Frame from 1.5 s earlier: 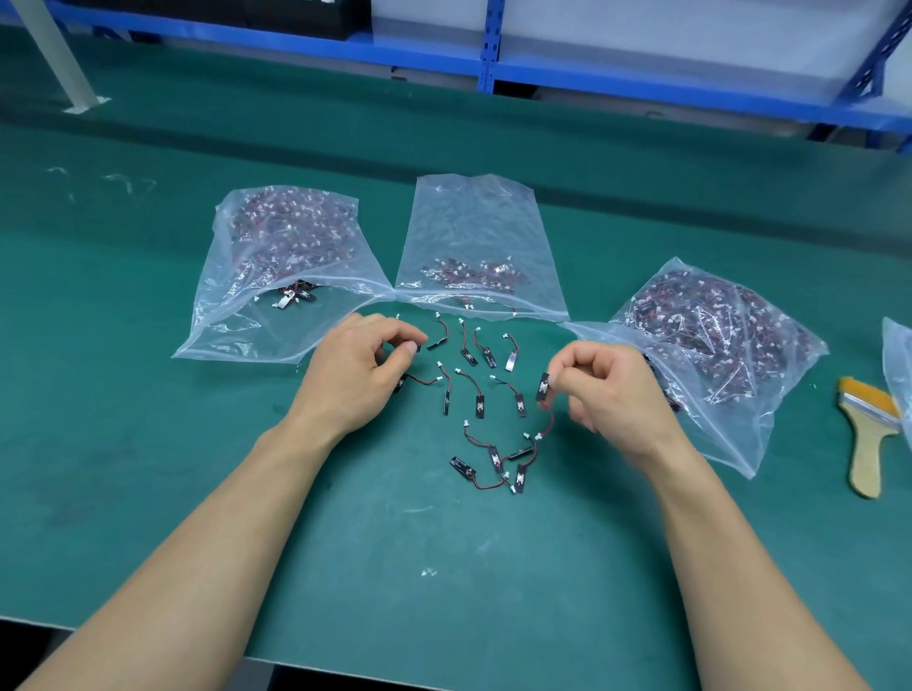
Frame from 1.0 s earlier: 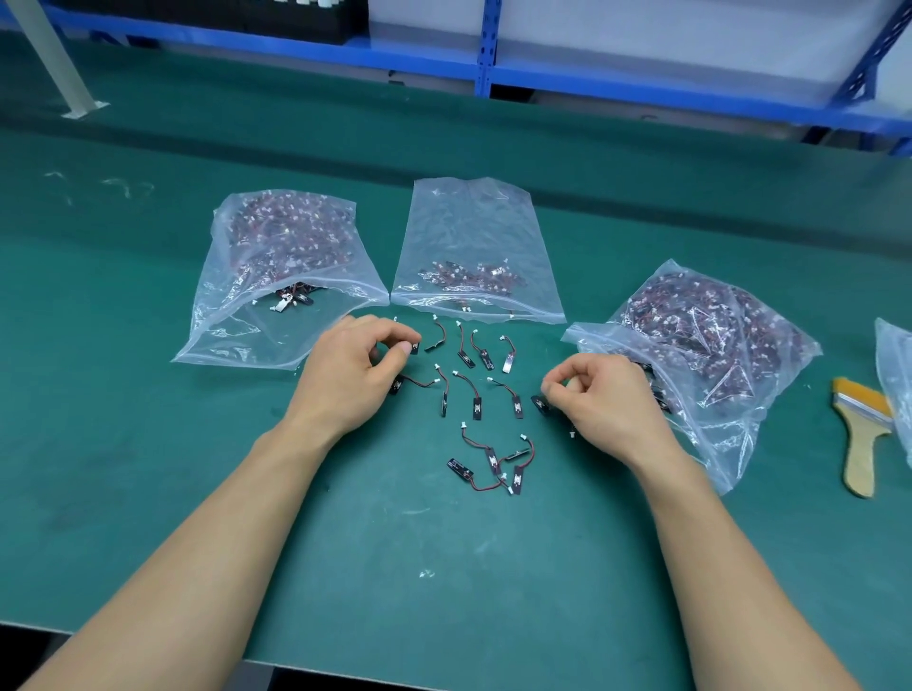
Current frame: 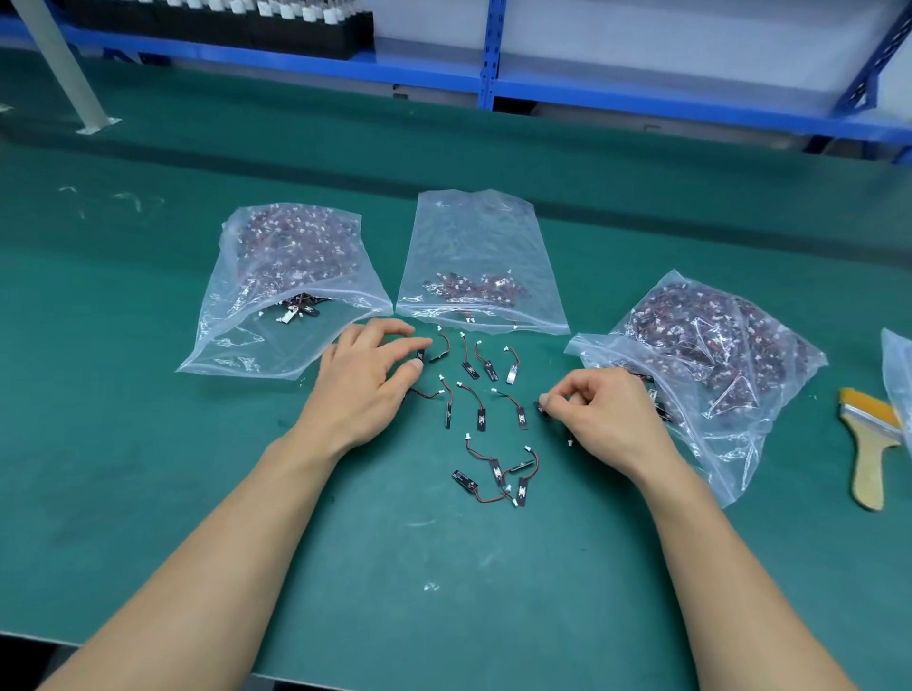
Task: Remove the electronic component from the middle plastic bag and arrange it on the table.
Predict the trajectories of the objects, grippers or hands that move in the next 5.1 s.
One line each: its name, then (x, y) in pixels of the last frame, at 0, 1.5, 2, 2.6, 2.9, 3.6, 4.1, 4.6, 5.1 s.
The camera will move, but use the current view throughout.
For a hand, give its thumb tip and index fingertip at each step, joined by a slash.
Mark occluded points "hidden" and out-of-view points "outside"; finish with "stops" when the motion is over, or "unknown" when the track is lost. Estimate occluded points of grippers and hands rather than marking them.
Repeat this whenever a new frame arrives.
small bunch of wired components: (499, 476) (499, 476) (499, 476) (490, 471) (501, 478) (505, 431) (485, 433) (478, 291) (464, 289)
left hand: (414, 353)/(431, 340) (407, 357)/(415, 329) (402, 355)/(413, 329) (406, 357)/(415, 331) (409, 355)/(418, 336) (530, 471)/(509, 356) (525, 426)/(516, 396) (487, 276)/(460, 308) (493, 277)/(478, 240)
right hand: (542, 399)/(554, 416) (547, 388)/(555, 408) (548, 387)/(554, 407) (451, 494)/(484, 449) (494, 488)/(488, 484) (498, 440)/(505, 420) (482, 421)/(483, 407) (553, 352)/(535, 366) (561, 351)/(546, 363)

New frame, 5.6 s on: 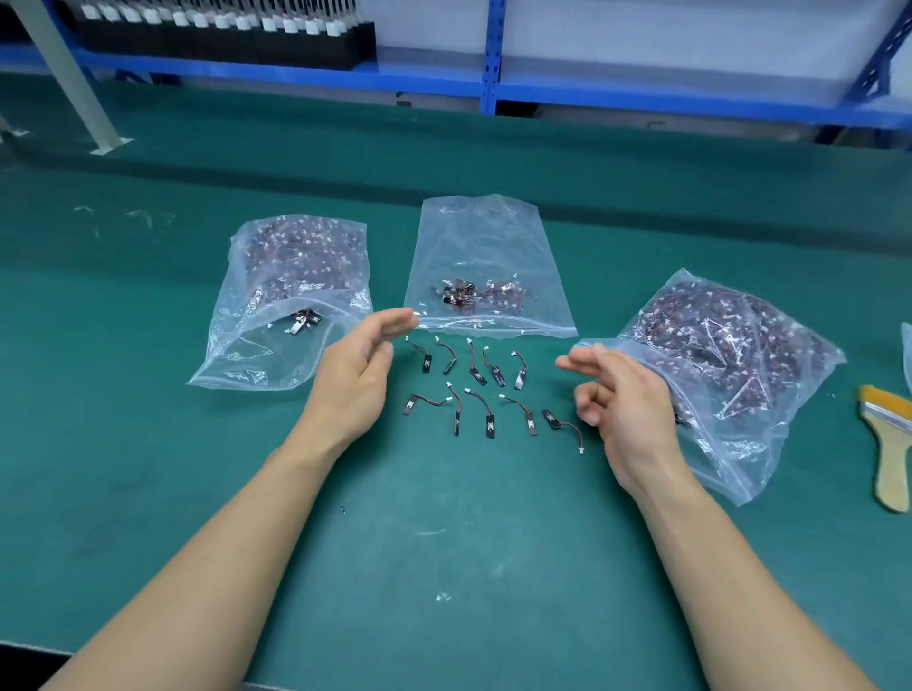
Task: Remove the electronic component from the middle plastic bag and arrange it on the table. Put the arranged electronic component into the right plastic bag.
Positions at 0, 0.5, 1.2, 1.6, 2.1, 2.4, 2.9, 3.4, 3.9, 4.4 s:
clear zip bag full of components: (720, 370) (720, 370) (720, 370) (720, 370) (720, 370) (720, 370) (720, 370) (727, 352) (730, 358) (727, 363)
group of black wired components: (476, 393) (476, 393) (476, 393) (476, 393) (476, 393) (483, 394) (516, 384) (538, 386) (513, 397) (649, 374)
left hand: (379, 352)/(411, 320) (383, 358)/(409, 321) (388, 359)/(411, 325) (388, 359)/(413, 325) (396, 362)/(415, 329) (458, 400)/(445, 349) (536, 420)/(513, 338) (564, 404)/(544, 378) (522, 372)/(534, 366) (637, 379)/(630, 354)
right hand: (590, 347)/(572, 359) (587, 354)/(570, 355) (582, 352)/(569, 355) (580, 352)/(567, 355) (580, 353)/(567, 355) (568, 359)/(553, 366) (582, 350)/(584, 375) (628, 370)/(630, 359) (637, 364)/(634, 356) (663, 342)/(653, 342)

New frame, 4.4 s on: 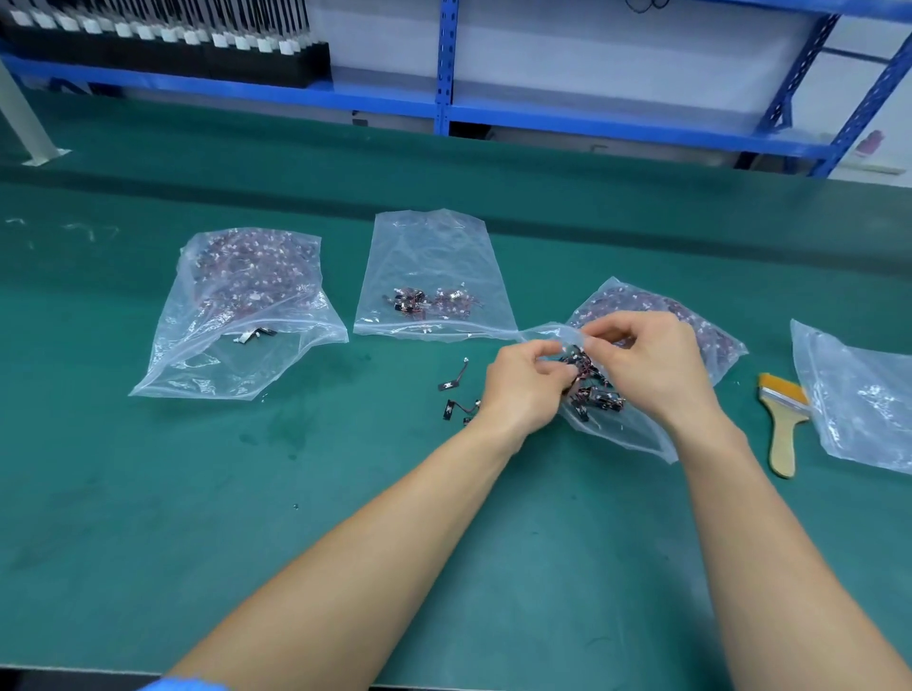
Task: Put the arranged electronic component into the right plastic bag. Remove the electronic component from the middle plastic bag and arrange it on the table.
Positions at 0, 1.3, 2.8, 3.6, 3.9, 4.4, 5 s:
group of black wired components: (581, 370) (577, 390) (577, 390) hidden hidden hidden hidden
left hand: (569, 375)/(565, 353) (483, 411)/(477, 406) (511, 388)/(509, 389) (455, 358)/(457, 368) (414, 331)/(424, 317) (402, 320)/(419, 313) (402, 410)/(410, 376)
right hand: (590, 340)/(579, 340) (574, 347)/(565, 346) (579, 346)/(573, 347) (508, 324)/(502, 320) (451, 356)/(447, 319) (441, 360)/(445, 335) (464, 366)/(443, 341)

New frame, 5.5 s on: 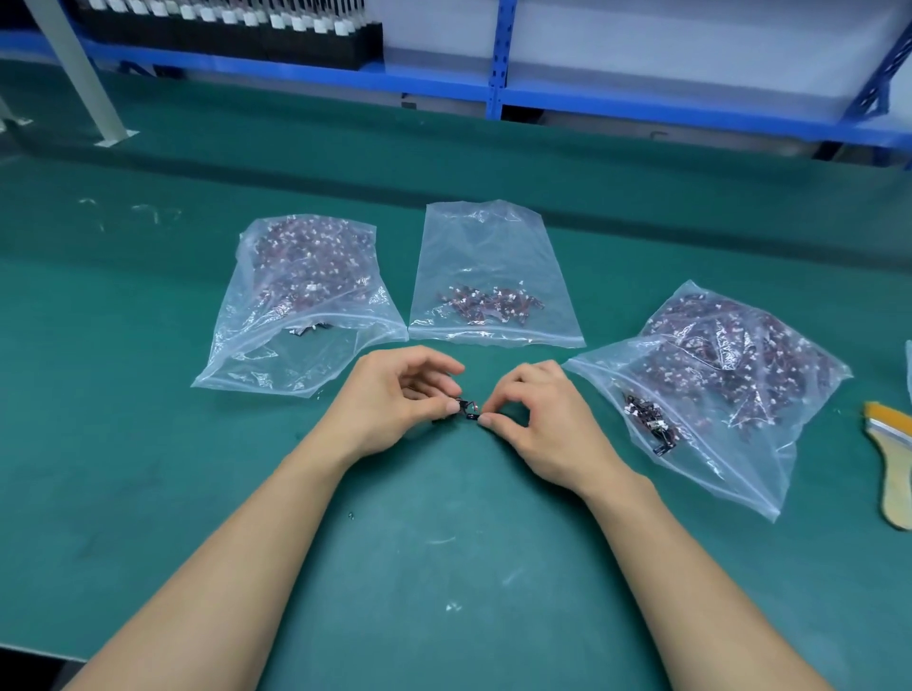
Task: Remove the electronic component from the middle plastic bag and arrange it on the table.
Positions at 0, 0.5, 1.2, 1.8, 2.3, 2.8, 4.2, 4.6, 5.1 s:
small black wired component: (472, 410) (504, 401) hidden hidden hidden (489, 428) (510, 417) stops
small black wired component: (453, 412) (451, 408) (445, 400) (437, 371) (446, 379) (446, 380) hidden hidden hidden
small black wired component: hidden hidden hidden (439, 388) (455, 392) (480, 384) hidden (478, 406) (478, 406)
left hand: (452, 410)/(459, 374) (447, 392)/(449, 365) (447, 396)/(459, 378) (424, 371)/(433, 371) (440, 378)/(450, 382) (438, 385)/(446, 387) (475, 422)/(493, 406) (467, 386)/(479, 375) (479, 335)/(482, 332)
right hand: (477, 416)/(482, 416) (509, 400)/(514, 413) (450, 429)/(451, 409) (463, 416)/(463, 418) (445, 395)/(447, 399) (481, 380)/(479, 393) (511, 399)/(513, 406) (517, 364)/(521, 357) (544, 378)/(531, 312)

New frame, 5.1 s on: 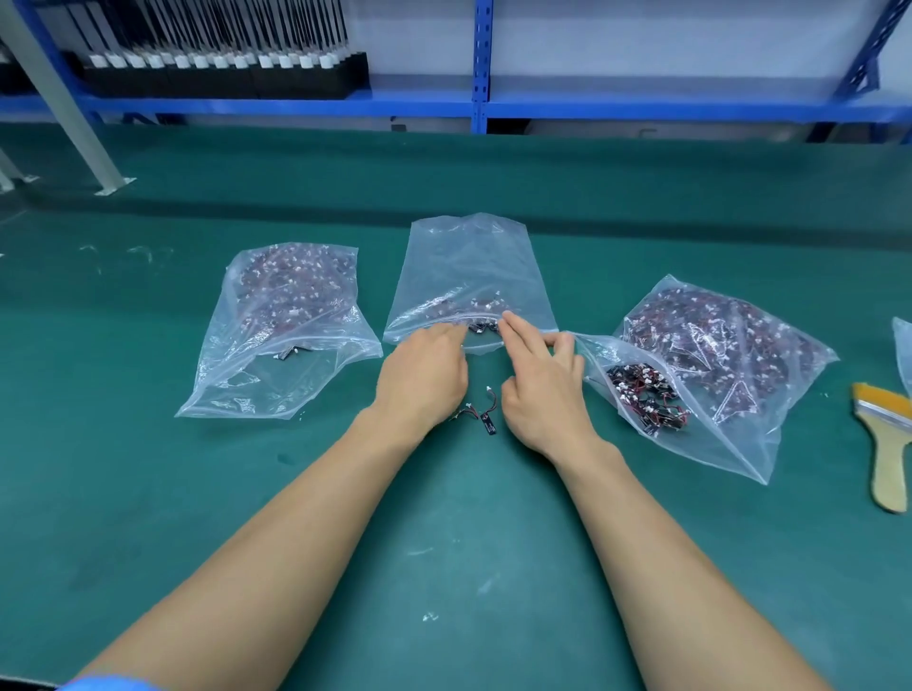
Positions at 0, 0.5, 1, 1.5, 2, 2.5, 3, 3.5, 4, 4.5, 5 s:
clear zip bag with few components: (470, 281) (495, 277) (501, 276) (498, 277) (488, 283) stops
small black wired component: hidden hidden hidden hidden (468, 377) (517, 428) hidden hidden hidden hidden hidden
small black wired component: hidden hidden hidden hidden hidden (406, 349) (448, 381) (447, 394) (466, 383) (488, 371) (482, 374)
small black wired component: hidden hidden hidden hidden hidden hidden (439, 374) (440, 390) (439, 388) (418, 393) (425, 408)
left hand: (454, 345)/(459, 342) (459, 329)/(459, 333) (466, 325)/(465, 323) (462, 336)/(469, 329) (458, 371)/(463, 361) (422, 353)/(428, 346) (441, 370)/(437, 373) (444, 389)/(438, 394) (437, 391)/(436, 362) (413, 392)/(404, 394) (419, 410)/(415, 407)
right hand: (521, 383)/(505, 319) (523, 386)/(506, 319) (526, 383)/(508, 318) (514, 380)/(506, 320) (477, 368)/(472, 373) (513, 412)/(508, 410) (459, 396)/(466, 370) (458, 398)/(458, 391) (475, 388)/(479, 390) (498, 377)/(476, 367) (491, 391)/(479, 370)

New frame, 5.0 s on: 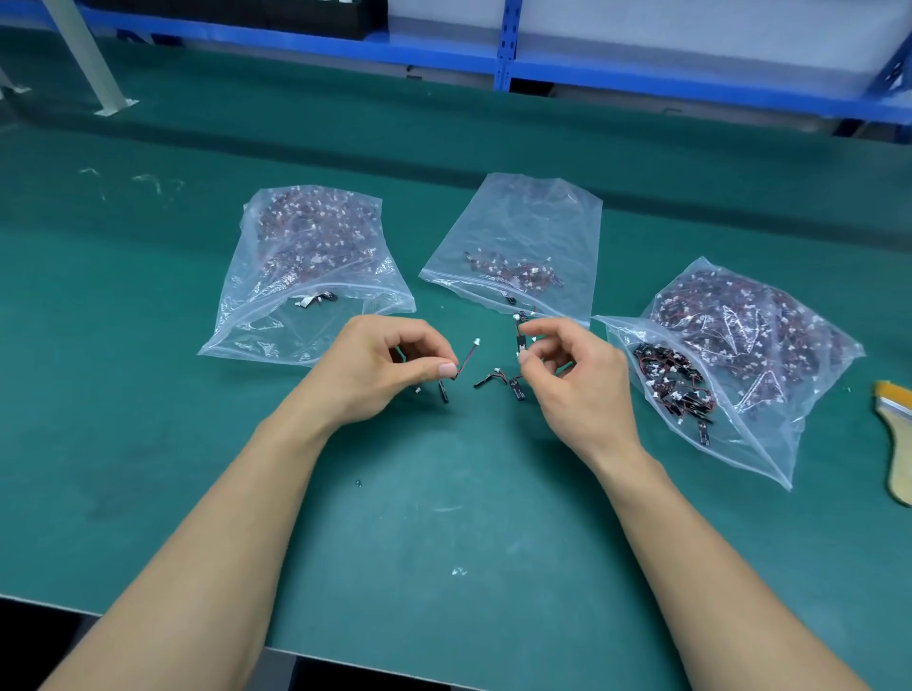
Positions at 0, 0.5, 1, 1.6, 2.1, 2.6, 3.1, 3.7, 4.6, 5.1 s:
clear zip bag with few components: (523, 246) (523, 246) (523, 246) (523, 246) (523, 246) (519, 233) (517, 227) (494, 239) stops
small black wired component: (520, 339) (507, 362) (476, 440) stops
small black wired component: (457, 369) (437, 350) (442, 409) (422, 446) (422, 438) stops
left hand: (454, 370)/(451, 367) (434, 351)/(466, 358) (438, 400)/(446, 398) (414, 443)/(426, 440) (438, 369)/(452, 360) (436, 350)/(445, 350) stops
right hand: (526, 358)/(518, 335) (501, 368)/(509, 372) (470, 397)/(481, 415) (505, 370)/(507, 389) (518, 328)/(505, 320) (551, 324)/(525, 269) (546, 313)/(528, 266) (563, 301)/(539, 295) (542, 305)/(533, 296) (532, 303)/(534, 304)

